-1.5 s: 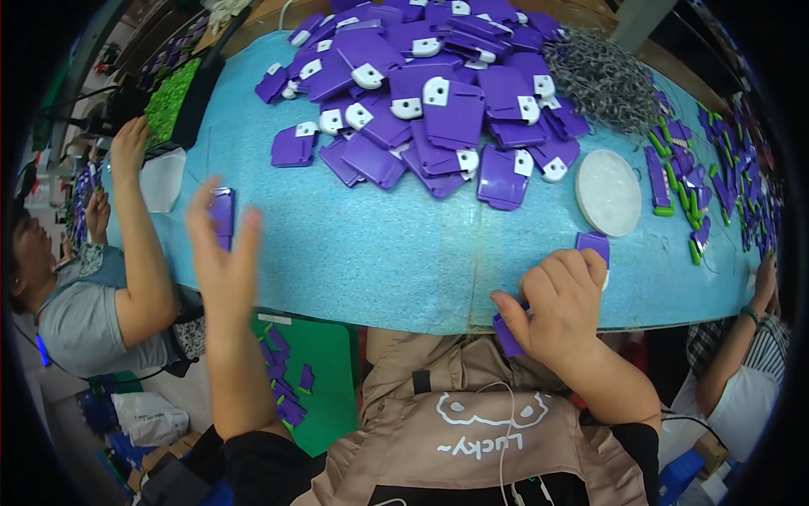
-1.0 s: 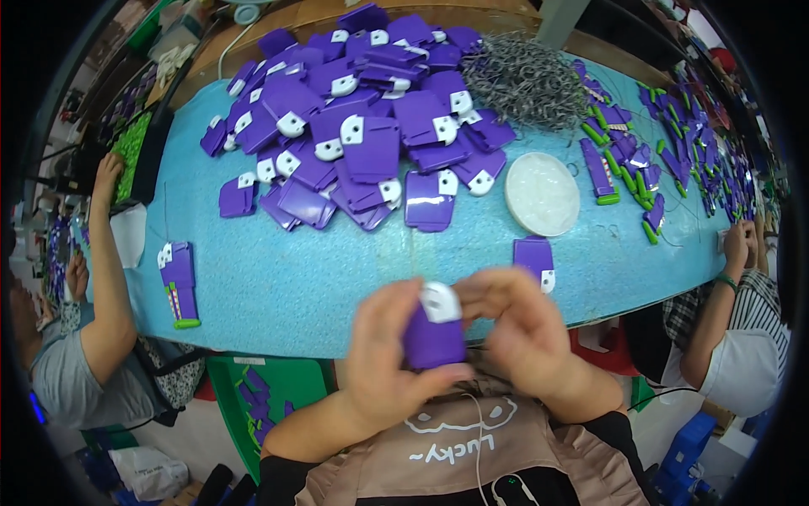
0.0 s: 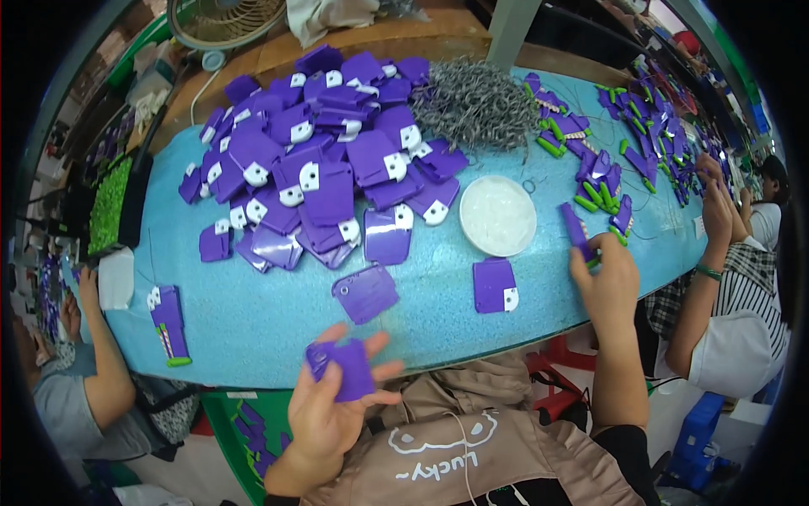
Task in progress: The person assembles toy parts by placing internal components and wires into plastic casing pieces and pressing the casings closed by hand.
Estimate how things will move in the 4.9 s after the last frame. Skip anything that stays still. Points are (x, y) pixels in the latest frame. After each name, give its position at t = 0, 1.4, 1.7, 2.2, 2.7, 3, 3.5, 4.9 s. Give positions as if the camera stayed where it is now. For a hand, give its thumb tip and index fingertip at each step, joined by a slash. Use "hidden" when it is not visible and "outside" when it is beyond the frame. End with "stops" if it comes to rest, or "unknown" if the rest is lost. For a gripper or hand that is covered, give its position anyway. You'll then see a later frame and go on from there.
purple and white casing half: (341, 368) (463, 460) (479, 458) (441, 375) (443, 407) (420, 359) (406, 364) (437, 351)
purple and green wired insert: (578, 234) (408, 499) (430, 458) (414, 410) (400, 434) (399, 403) (376, 402) (414, 389)
left hand: (329, 365)/(337, 326) (436, 487)/(479, 469) (458, 482)/(477, 455) (442, 410)/(442, 390) (431, 443)/(444, 422) (425, 402)/(428, 381) (409, 396)/(410, 375) (440, 387)/(445, 363)
right hand: (582, 251)/(596, 236) (432, 420)/(407, 408) (452, 286)/(445, 277) (454, 352)/(457, 351) (453, 346)/(445, 341) (431, 375)/(427, 360) (494, 298)/(510, 246) (450, 337)/(445, 320)

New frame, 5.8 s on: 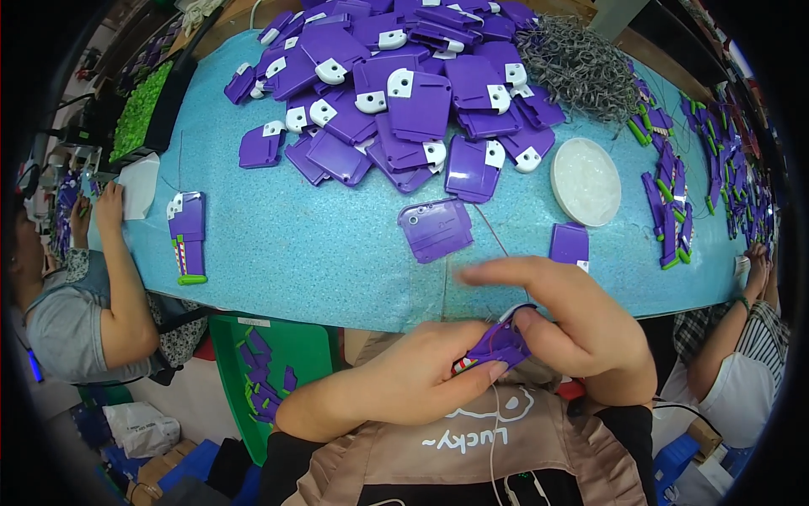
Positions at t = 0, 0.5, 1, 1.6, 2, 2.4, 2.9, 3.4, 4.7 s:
purple and white casing half: (506, 339) (498, 309) (328, 268) (491, 301) (485, 296) (482, 305) (474, 341) (451, 317) (395, 285)
purple and white casing cover: (435, 229) (435, 229) (442, 330) (487, 302) (483, 303) (478, 312) (475, 351) (451, 328) (396, 294)
purple and green wired insert: (465, 364) (450, 349) (361, 338) (440, 340) (436, 346) hidden hidden hidden hidden
small metal spring: (516, 321) (500, 300) (300, 249) hidden hidden hidden hidden hidden hidden
left hand: (495, 375)/(491, 366) (484, 355)/(485, 335) (351, 303)/(345, 256) (480, 338)/(472, 300) (480, 337)/(469, 315) (477, 347)/(466, 319) (473, 373)/(478, 327) (438, 335)/(450, 300) (392, 310)/(379, 281)
right hand: (519, 317)/(494, 283) (484, 337)/(481, 236) (462, 358)/(436, 325) (503, 313)/(522, 275) (497, 307)/(517, 274) (493, 323)/(512, 296) (478, 371)/(499, 335) (464, 363)/(487, 324) (451, 314)/(487, 186)

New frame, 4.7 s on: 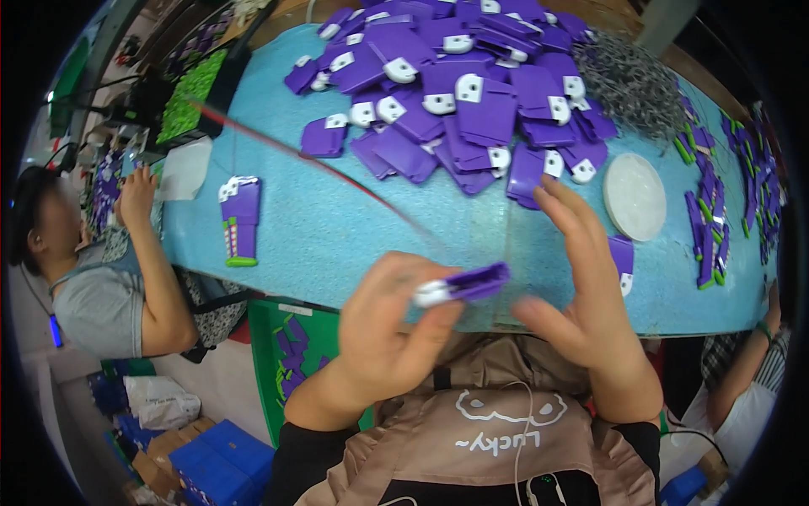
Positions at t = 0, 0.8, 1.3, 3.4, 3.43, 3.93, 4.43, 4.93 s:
purple and white casing half: (463, 281) (265, 196) stops
purple and white casing cover: (464, 290) (265, 196) stops
purple and white casing half: (532, 176) (498, 294) (465, 309) (560, 338) (559, 339) (560, 334) (557, 331) (559, 385)
purple and white casing cover: (532, 176) (499, 294) (529, 245) stops
purple and green wired insert: (705, 257) (705, 257) (705, 257) (522, 380) (521, 380) (511, 388) (498, 396) (485, 405)
left hand: (456, 306)/(446, 277) (486, 353)/(453, 247) (473, 342)/(423, 233) (548, 380)/(553, 353) (547, 381)/(555, 352) (546, 369)/(541, 345) (547, 367)/(543, 345) (527, 427)/(556, 398)
right hand: (507, 315)/(550, 194) (542, 338)/(529, 298) (619, 272)/(634, 239) (576, 336)/(595, 327) (576, 337)/(595, 327) (581, 316)/(610, 318) (577, 317)/(609, 311) (639, 215)/(646, 187)

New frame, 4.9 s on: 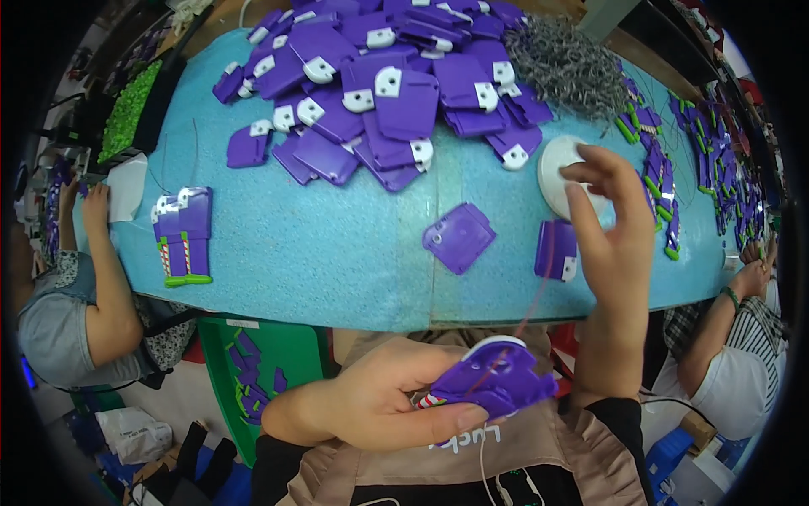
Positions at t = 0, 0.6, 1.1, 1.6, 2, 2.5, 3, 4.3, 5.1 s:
purple and white casing half: (501, 378) (516, 332) (435, 299) (456, 297) (460, 306) (456, 288) (484, 307) (373, 264) (461, 329)
purple and white casing cover: (459, 238) (459, 238) (459, 238) (459, 238) (459, 238) (459, 238) (459, 238) (467, 314) (460, 339)
purple and green wired insert: (436, 401) (460, 365) (414, 365) (428, 365) (432, 371) (425, 353) (446, 344) (379, 334) (411, 348)
small metal spring: hidden hidden (604, 126) (612, 147) (619, 166) (623, 180) (501, 288) (351, 246) hidden
left hand: (473, 423)/(501, 391) (481, 377)/(494, 344) (431, 334)/(434, 304) (448, 338)/(452, 310) (448, 340)/(452, 312) (450, 328)/(454, 299) (477, 347)/(485, 321) (387, 315)/(386, 266) (461, 358)/(463, 316)
right hand: (574, 196)/(580, 167) (480, 346)/(501, 290) (600, 132)/(609, 134) (637, 161)/(634, 162) (630, 166)/(626, 171) (629, 189)/(634, 188) (509, 303)/(517, 284) (494, 335)/(472, 308) (458, 369)/(488, 336)

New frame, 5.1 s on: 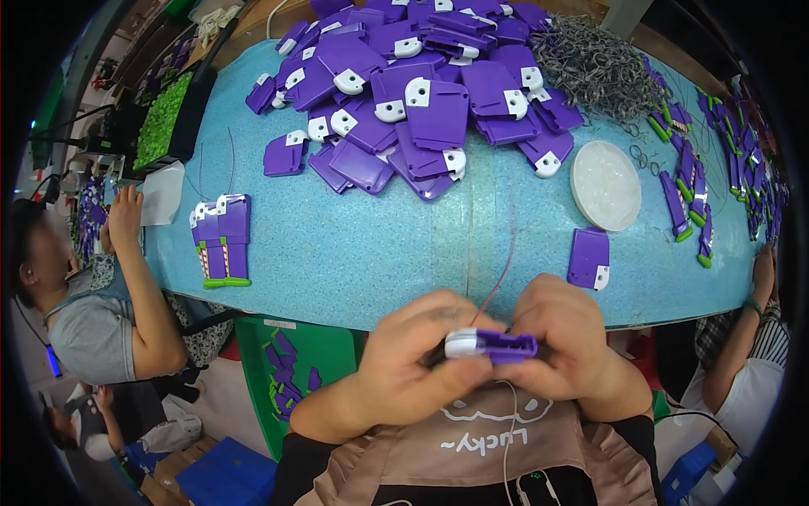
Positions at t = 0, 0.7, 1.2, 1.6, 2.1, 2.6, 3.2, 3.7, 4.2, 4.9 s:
purple and white casing half: (490, 340) (455, 320) (486, 347) (396, 272) (231, 219) (232, 210) (244, 212) stops
purple and white casing cover: (490, 349) (458, 328) (486, 347) (396, 272) (231, 219) (232, 210) (244, 212) stops
purple and green wired insert: (444, 355) (467, 367) (489, 417) (406, 319) (234, 267) (235, 258) (242, 261) stops
purple and white casing half: (547, 151) (547, 151) (547, 151) (547, 151) (487, 263) (488, 294) (481, 320) (492, 317) (537, 378) (518, 356)
purple and white casing cover: (547, 151) (547, 151) (547, 151) (547, 151) (488, 263) (489, 293) (490, 278) (508, 238) stops
purple and green wired insert: (674, 206) (674, 206) (674, 206) (674, 206) (674, 206) (674, 206) (674, 206) (682, 231) (472, 438) (479, 384)
left hand: (491, 367)/(496, 326) (444, 341)/(444, 301) (450, 332)/(494, 309) (390, 269)/(388, 251) (230, 209)/(199, 184) (245, 208)/(216, 174) (478, 344)/(452, 258) (455, 306)/(491, 310) (498, 387)/(529, 394) (519, 395)/(523, 368)
right hand: (489, 377)/(520, 345) (481, 372)/(487, 355) (482, 427)/(484, 285) (492, 279)/(531, 175) (512, 296)/(494, 247) (505, 332)/(490, 279) (502, 296)/(500, 277) (689, 239)/(696, 227) (517, 342)/(509, 313) (546, 330)/(563, 324)

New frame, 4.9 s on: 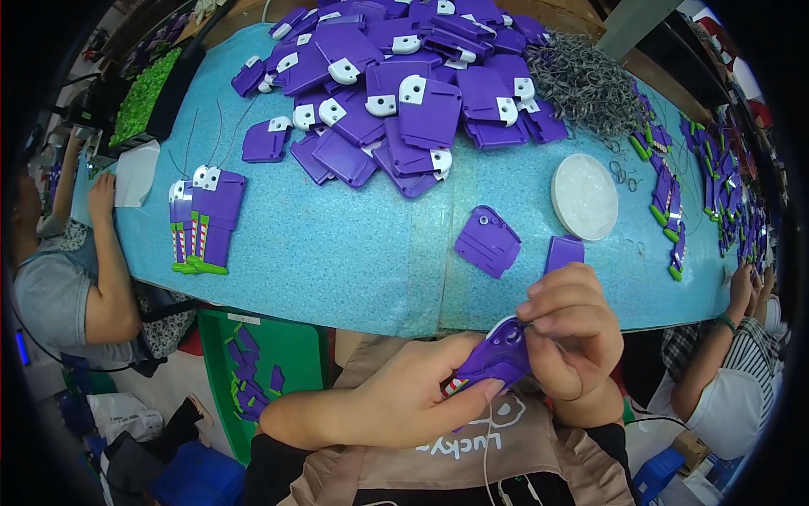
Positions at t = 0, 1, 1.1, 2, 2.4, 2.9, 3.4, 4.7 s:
purple and white casing half: (498, 355) (495, 343) (494, 343) (498, 343) (500, 342) (502, 346) (499, 352) (485, 327)
purple and green wired insert: (455, 385) (457, 381) (457, 381) hidden hidden (457, 385) (454, 390) (435, 363)
left hand: (495, 396)/(498, 370) (489, 385)/(494, 346) (490, 385)/(495, 345) (485, 386)/(494, 342) (493, 385)/(496, 336) (489, 391)/(499, 348) (486, 394)/(501, 353) (468, 359)/(477, 330)
right hand: (524, 332)/(544, 325) (520, 335)/(541, 325) (520, 335)/(540, 325) (518, 336)/(539, 328) (523, 328)/(541, 325) (524, 346)/(548, 328) (521, 348)/(538, 332) (535, 320)/(569, 235)

